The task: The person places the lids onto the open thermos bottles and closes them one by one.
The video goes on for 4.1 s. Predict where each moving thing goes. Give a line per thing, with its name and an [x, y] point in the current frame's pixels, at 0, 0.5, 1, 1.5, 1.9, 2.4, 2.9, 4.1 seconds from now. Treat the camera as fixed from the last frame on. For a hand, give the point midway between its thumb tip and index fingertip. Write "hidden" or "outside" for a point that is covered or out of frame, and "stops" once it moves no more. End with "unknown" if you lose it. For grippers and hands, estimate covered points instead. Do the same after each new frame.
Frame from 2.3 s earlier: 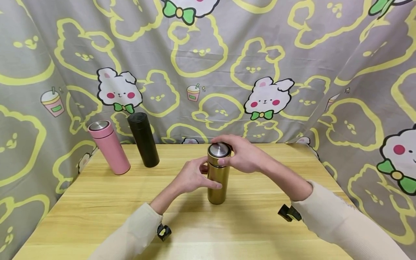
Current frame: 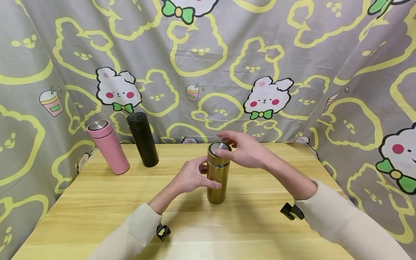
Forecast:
right hand: [217, 144] [217, 149] [217, 150] [219, 153] [218, 142] [218, 149] [219, 151] [216, 150]

